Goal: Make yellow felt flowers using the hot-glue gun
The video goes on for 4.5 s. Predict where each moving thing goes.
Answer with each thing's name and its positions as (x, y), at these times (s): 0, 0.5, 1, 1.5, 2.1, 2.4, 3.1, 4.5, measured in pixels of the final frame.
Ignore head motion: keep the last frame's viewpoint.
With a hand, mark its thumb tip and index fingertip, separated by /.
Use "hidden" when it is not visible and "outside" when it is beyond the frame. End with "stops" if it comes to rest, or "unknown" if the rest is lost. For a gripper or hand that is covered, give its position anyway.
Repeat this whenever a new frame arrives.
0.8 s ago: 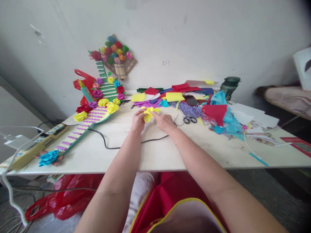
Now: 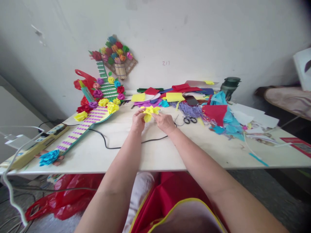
right hand: (156, 118)/(151, 113) (157, 117)/(153, 113) (156, 116)/(153, 115) (156, 115)/(155, 114) (156, 115)/(156, 117) stops

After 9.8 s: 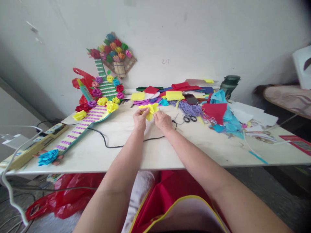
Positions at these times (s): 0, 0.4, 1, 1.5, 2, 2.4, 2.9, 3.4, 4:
left hand: (150, 108)/(147, 109) (149, 108)/(146, 109) (150, 108)/(147, 109) (149, 107)/(147, 108) (151, 108)/(148, 108) (150, 108)/(148, 108) (146, 107)/(143, 108) (150, 109)/(142, 102) (153, 111)/(147, 104)
right hand: (155, 115)/(154, 116) (154, 115)/(152, 119) (153, 115)/(155, 119) (153, 115)/(154, 120) (153, 115)/(153, 119) (152, 114)/(155, 120) (154, 116)/(157, 121) (151, 114)/(155, 119) (160, 110)/(158, 109)

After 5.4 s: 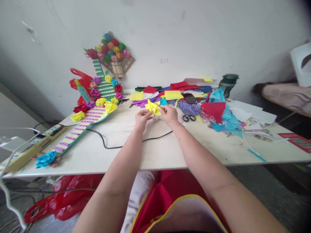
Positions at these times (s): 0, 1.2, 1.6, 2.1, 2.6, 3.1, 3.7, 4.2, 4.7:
yellow felt flower: (153, 108) (153, 109) (153, 109) (152, 109) (153, 109) (151, 114) (151, 116) stops
left hand: (154, 111)/(149, 113) (150, 108)/(147, 107) (150, 108)/(148, 108) (150, 109)/(149, 108) (150, 109)/(148, 108) (145, 109)/(146, 105) (148, 110)/(145, 112) (145, 110)/(143, 112) (146, 110)/(143, 112)

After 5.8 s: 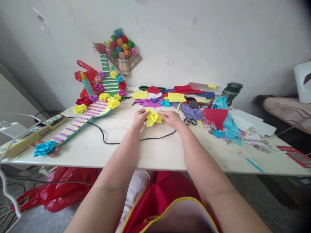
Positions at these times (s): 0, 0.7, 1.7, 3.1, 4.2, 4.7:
left hand: (152, 112)/(149, 113) (151, 113)/(148, 114) (153, 113)/(152, 115) (156, 114)/(153, 117) stops

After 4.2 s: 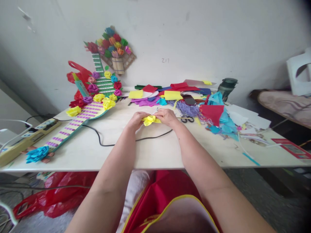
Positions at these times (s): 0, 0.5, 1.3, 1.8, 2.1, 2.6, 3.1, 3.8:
yellow felt flower: (150, 120) (150, 120) (151, 120) (150, 119) (150, 119) (149, 120) (151, 119) (153, 113)
left hand: (149, 116)/(151, 116) (150, 116)/(150, 116) (150, 115)/(150, 115) (147, 114)/(150, 114) (145, 115)/(149, 113) (146, 116)/(150, 114) (145, 115)/(149, 113) (146, 109)/(145, 109)
right hand: (156, 116)/(151, 116) (155, 116)/(151, 115) (156, 116)/(155, 118) (157, 116)/(156, 116) (157, 116)/(157, 116) (158, 117)/(158, 117) (161, 114)/(164, 116) (159, 112)/(164, 116)

